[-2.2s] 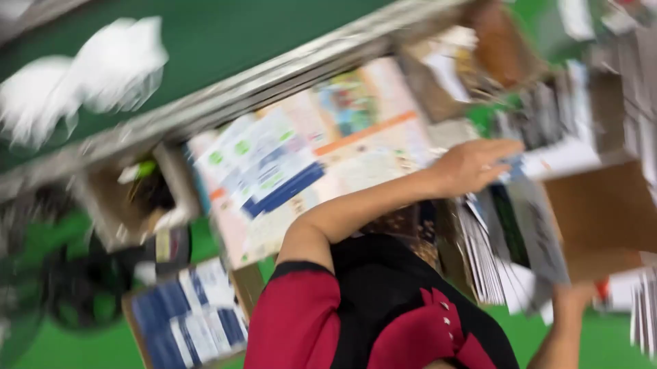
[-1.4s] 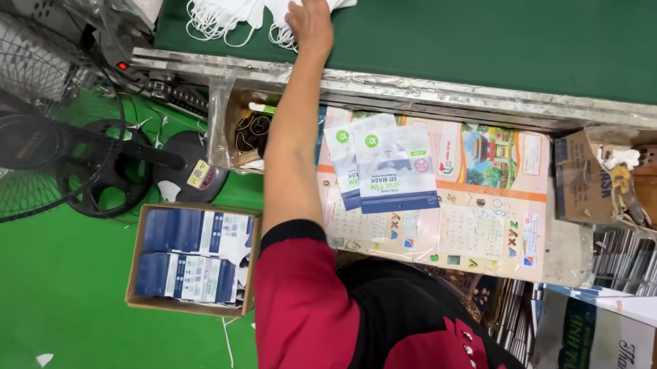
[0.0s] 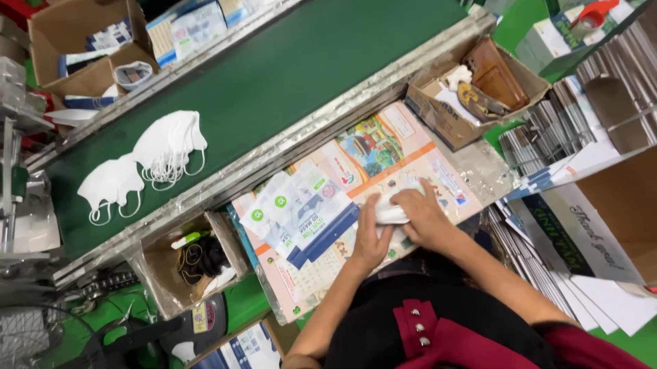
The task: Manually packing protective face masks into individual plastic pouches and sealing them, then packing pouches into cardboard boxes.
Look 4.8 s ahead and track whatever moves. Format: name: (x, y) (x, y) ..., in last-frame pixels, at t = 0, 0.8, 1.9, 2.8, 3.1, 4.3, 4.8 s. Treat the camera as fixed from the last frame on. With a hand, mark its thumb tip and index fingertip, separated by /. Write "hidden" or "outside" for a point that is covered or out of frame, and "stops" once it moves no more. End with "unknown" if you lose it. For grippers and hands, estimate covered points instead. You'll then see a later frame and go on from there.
stack of white masks: (390, 212) (451, 199) (424, 236) (375, 212) (386, 198) hidden hidden
white and blue mask pouch: (311, 217) (316, 218) (389, 197) (379, 203) (394, 194) (429, 231) (409, 169)
left hand: (392, 226)/(377, 199) (337, 250)/(333, 228) (405, 220)/(404, 221) (399, 231)/(393, 218) (408, 230)/(403, 217) (398, 230)/(396, 227) (351, 176)/(325, 154)
right hand: (405, 224)/(397, 197) (461, 191)/(453, 180) (412, 211)/(411, 196) (410, 227)/(406, 215) (417, 236)/(403, 221) (460, 216)/(461, 207) (428, 151)/(435, 144)

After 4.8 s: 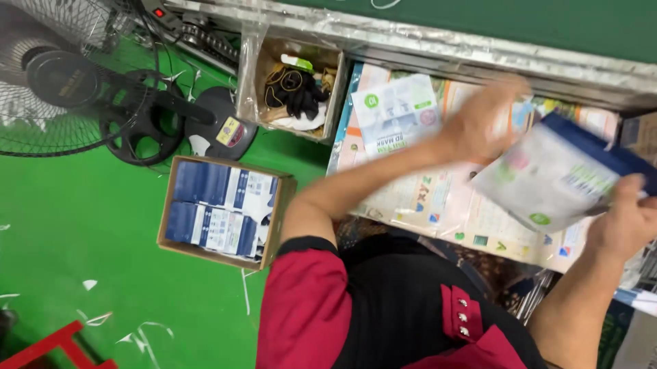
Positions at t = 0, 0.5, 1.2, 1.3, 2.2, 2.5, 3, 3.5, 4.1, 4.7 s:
stack of white masks: hidden outside (502, 194) (506, 196) (495, 230) (565, 201) (479, 194) (540, 218) (580, 184) hidden
white and blue mask pouch: (560, 174) (554, 145) stops
white and blue mask pouch: (397, 115) (397, 115) (397, 115) (397, 115) (397, 115) (402, 121) (458, 138) (530, 167) (542, 182) (598, 264)
left hand: (520, 134)/(524, 90) outside (477, 196)/(497, 169) (471, 194)/(486, 175) (459, 213)/(465, 203) (396, 169)/(400, 165) (451, 186)/(446, 183) (480, 219)/(472, 213) (526, 221)/(528, 195) (545, 288)/(564, 252)
right hand: (621, 181)/(634, 179) (565, 183)/(567, 170) (490, 206)/(497, 187) (495, 197)/(509, 177) (484, 228)/(480, 202) (558, 212)/(563, 197) (486, 192)/(492, 180) (539, 204)/(565, 205) (533, 208)/(549, 194) (581, 270)/(587, 257)

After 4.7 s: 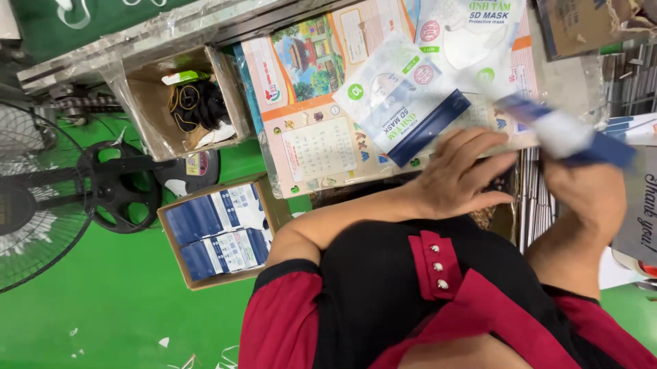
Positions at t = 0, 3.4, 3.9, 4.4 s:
white and blue mask pouch: (565, 131) hidden hidden (452, 10)
bundle of empty mask pouches: hidden hidden (241, 288) (289, 192)

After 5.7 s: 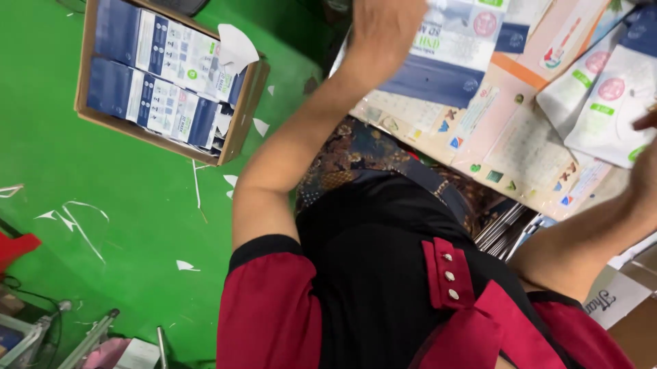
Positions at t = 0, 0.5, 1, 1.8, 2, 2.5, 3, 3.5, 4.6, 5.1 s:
stack of white masks: hidden outside outside (552, 96) (499, 110) (472, 162) (522, 117) (547, 140) (605, 42) hidden
bundle of empty mask pouches: hidden (437, 59) (448, 15) outside stops
white and blue mask pouch: hidden hidden hidden outside outside outside outside (631, 35) (653, 42) (619, 140)

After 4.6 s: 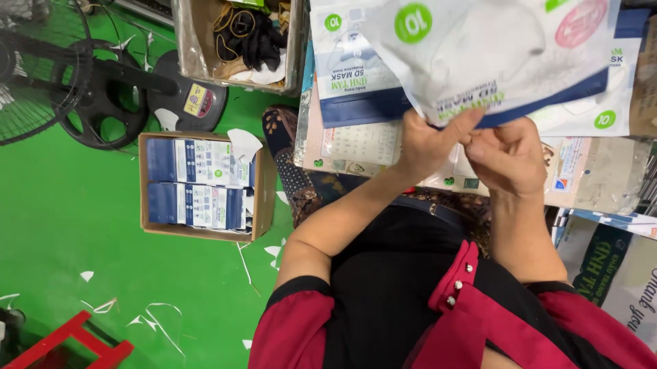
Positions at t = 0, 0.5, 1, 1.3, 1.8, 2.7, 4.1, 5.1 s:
stack of white masks: outside outside outside outside outside outside hidden (531, 127)
white and blue mask pouch: (493, 56) (513, 132) (504, 183) (506, 148) (514, 148) (564, 158) (619, 62) (619, 62)
left hand: (476, 116)/(477, 108) (430, 152)/(418, 136) (408, 150)/(387, 114) (399, 152)/(384, 120) (421, 142)/(417, 120) (481, 133)/(476, 138) unknown
right hand: (476, 150)/(470, 107) (471, 153)/(469, 139) (455, 133)/(464, 112) (486, 119)/(522, 84) (515, 119)/(517, 109) (562, 150)/(561, 147) (548, 79)/(567, 37) (489, 147)/(545, 81)

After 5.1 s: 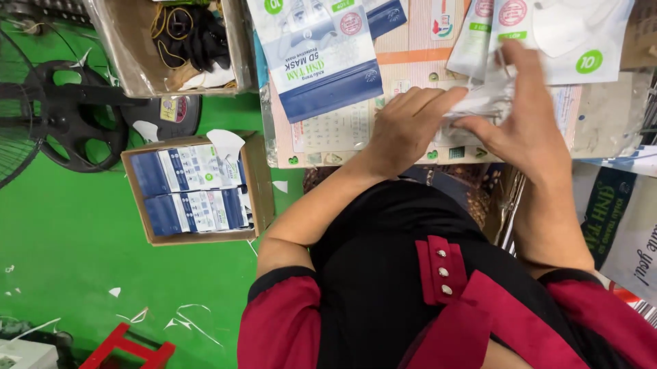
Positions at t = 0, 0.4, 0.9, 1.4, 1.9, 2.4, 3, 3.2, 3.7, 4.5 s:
stack of white masks: (477, 106) (437, 97) (459, 134) (426, 110) (446, 121) (519, 135) (432, 99) (460, 66) (456, 78) hidden
white and blue mask pouch: (318, 53) (318, 53) (318, 53) (294, 42) (455, 36) outside (449, 51) (467, 33) (482, 37) (466, 136)
left hand: (452, 122)/(461, 85) (446, 123)/(435, 83) (388, 106)/(388, 99) (305, 85)/(306, 86) (415, 92)/(400, 91) (458, 130)/(449, 127) (446, 109)/(446, 80) (448, 107)/(451, 91) (460, 122)/(468, 100) (405, 144)/(405, 137)
right hand: (454, 123)/(500, 44) (444, 124)/(444, 87) (484, 122)/(467, 94) (452, 61)/(453, 37) (460, 75)/(457, 64) (525, 66)/(534, 59) (478, 100)/(477, 78) (467, 102)/(471, 85) (474, 101)/(474, 67) (501, 119)/(499, 117)

